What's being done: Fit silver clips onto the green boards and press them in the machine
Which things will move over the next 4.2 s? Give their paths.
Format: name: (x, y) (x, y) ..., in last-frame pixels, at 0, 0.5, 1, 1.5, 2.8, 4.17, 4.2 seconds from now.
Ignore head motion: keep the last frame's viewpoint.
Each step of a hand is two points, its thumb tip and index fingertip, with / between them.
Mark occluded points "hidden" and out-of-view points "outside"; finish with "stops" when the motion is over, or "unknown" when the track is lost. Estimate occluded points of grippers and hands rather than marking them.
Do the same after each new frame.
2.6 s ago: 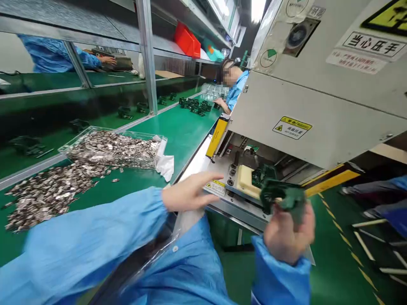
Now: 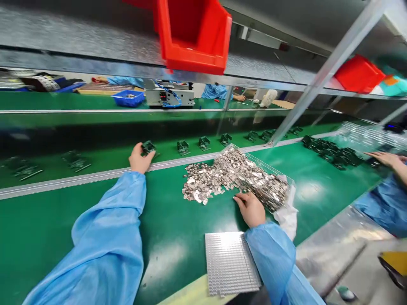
green plastic board: (148, 148) (159, 149) stops
green plastic board: (75, 160) (75, 160) (90, 159) (230, 248) (233, 264) (254, 253) (254, 253)
small silver clip: hidden hidden (246, 217) (246, 244) hidden hidden hidden
left hand: (153, 152)/(141, 143) (81, 168)/(37, 163) (109, 165)/(87, 157) (238, 273)/(225, 233) (231, 263)/(230, 248) (257, 259)/(247, 239) (257, 259)/(247, 239)
right hand: (235, 195)/(234, 197) (246, 200)/(246, 196) (246, 219)/(247, 215) (250, 258)/(254, 250) (237, 264)/(245, 263) (258, 289)/(247, 299) (258, 290)/(247, 299)

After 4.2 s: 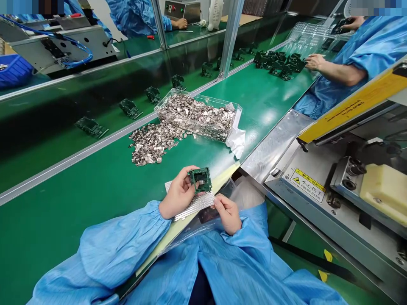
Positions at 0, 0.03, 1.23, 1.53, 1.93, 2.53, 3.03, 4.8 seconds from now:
green plastic board: hidden hidden outside outside outside outside (368, 188) (61, 155)
green plastic board: (200, 180) (200, 180) (194, 180) (197, 182) (196, 185) outside outside hidden
left hand: (203, 182)/(199, 172) (203, 182)/(199, 172) (196, 183)/(196, 170) (198, 186)/(198, 171) (197, 188)/(199, 172) outside outside (57, 153)/(31, 153)
right hand: (215, 200)/(212, 209) (215, 200)/(212, 209) (206, 183)/(201, 180) (201, 181)/(202, 184) (215, 190)/(215, 176) unknown

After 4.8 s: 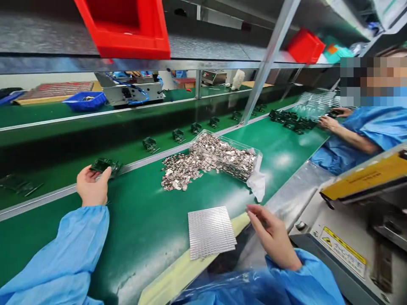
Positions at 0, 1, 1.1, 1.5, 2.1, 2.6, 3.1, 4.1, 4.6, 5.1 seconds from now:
green plastic board: (107, 167) (129, 150) stops
green plastic board: (19, 184) (19, 184) (11, 181) (28, 174) (215, 204) (217, 202) (220, 209) (219, 216) (224, 217) (227, 217)
left hand: (108, 165)/(91, 162) (46, 190)/outside (50, 185)/(1, 180) (63, 179)/(35, 176) (220, 223)/(209, 201) (224, 219)/(212, 201) (223, 224)/(214, 200) (218, 220)/(217, 208) (223, 220)/(218, 209) (225, 221)/(219, 207)
right hand: (251, 213)/(247, 208) (216, 177)/(217, 174) unknown

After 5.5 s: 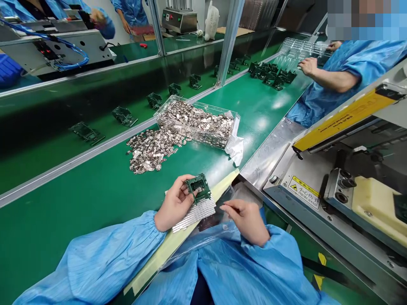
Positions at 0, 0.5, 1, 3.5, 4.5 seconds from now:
green plastic board: outside outside outside (64, 141) (82, 133)
left hand: (199, 191)/(195, 179) (196, 195)/(194, 180) (198, 201)/(198, 186) (69, 143)/(41, 138) outside
right hand: (219, 206)/(219, 209) (202, 191)/(201, 194) (206, 203)/(211, 178) (188, 161)/(185, 160) (179, 164)/(184, 158)

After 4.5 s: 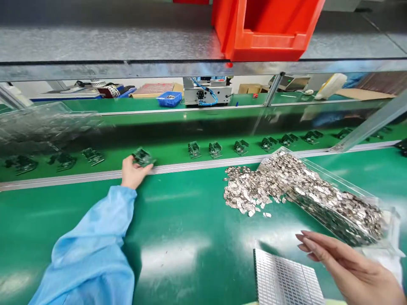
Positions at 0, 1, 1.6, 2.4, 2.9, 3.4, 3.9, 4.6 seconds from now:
green plastic board: (143, 158) (307, 284) (300, 288) outside outside outside outside outside
left hand: (153, 165)/(141, 156) (295, 297)/(284, 260) (286, 279)/(280, 263) outside/(304, 293) outside outside/(319, 290) outside/(314, 280) outside/(320, 283)
right hand: (307, 244)/(302, 233) (298, 284)/(295, 285) (291, 283)/(295, 287) outside outside outside outside outside

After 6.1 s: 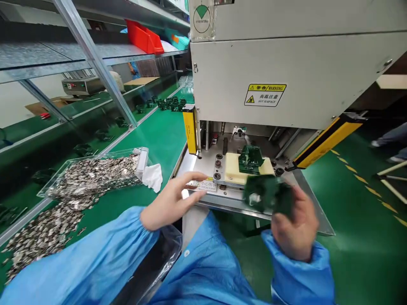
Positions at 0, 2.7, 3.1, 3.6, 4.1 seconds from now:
green plastic board: (251, 158) outside outside stops
left hand: (208, 193)/(209, 182) outside unknown
right hand: (272, 210)/(287, 187) (111, 221)/(120, 215) (68, 232)/(79, 230) unknown

